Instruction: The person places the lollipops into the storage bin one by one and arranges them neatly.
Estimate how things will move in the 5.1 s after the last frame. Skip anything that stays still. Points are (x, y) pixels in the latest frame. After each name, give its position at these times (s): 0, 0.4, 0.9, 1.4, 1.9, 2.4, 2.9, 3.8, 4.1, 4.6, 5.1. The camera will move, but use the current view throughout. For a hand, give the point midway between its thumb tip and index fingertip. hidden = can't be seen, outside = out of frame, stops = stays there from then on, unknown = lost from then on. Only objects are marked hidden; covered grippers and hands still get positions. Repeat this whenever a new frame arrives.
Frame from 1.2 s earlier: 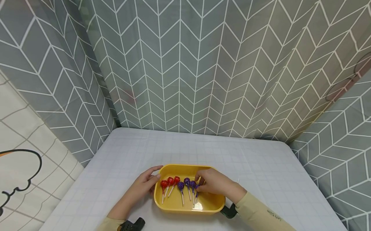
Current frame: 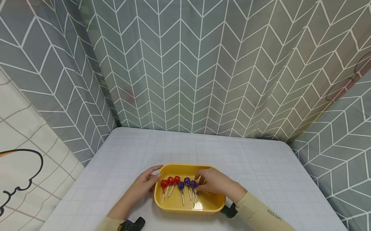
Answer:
right hand: (195, 188) (195, 188) (197, 184) (203, 178) (212, 176) (226, 175) (236, 179) (244, 182) (244, 184) (242, 187) (240, 192)

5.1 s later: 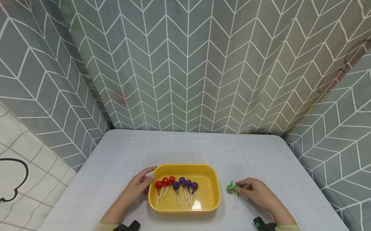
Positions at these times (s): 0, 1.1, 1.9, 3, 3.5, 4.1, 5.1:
green lollipop: (237, 191) (237, 192) (240, 188) (241, 186) (239, 183) (237, 179) (228, 176)
right hand: (236, 190) (236, 192) (238, 186) (240, 184) (238, 181) (235, 178) (227, 175)

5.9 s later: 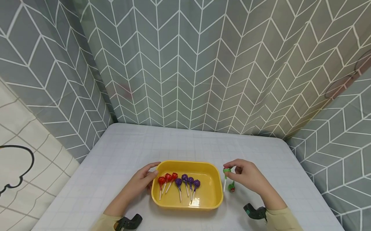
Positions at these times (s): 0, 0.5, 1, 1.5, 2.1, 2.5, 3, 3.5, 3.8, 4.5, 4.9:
green lollipop: (227, 174) (222, 173) (218, 172) (214, 173) (210, 175) (208, 175) (206, 177) (205, 178) (205, 178) stops
right hand: (225, 173) (220, 172) (216, 172) (211, 173) (207, 175) (205, 176) (203, 177) (203, 179) (203, 180) stops

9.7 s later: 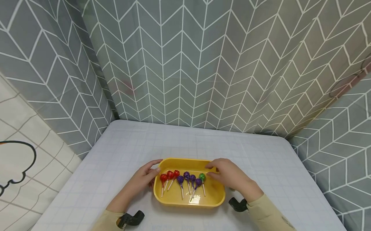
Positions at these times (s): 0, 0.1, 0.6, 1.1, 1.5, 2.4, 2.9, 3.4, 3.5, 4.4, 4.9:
right hand: (206, 173) (207, 173) (216, 169) (226, 172) (233, 176) (236, 185) (233, 187) stops

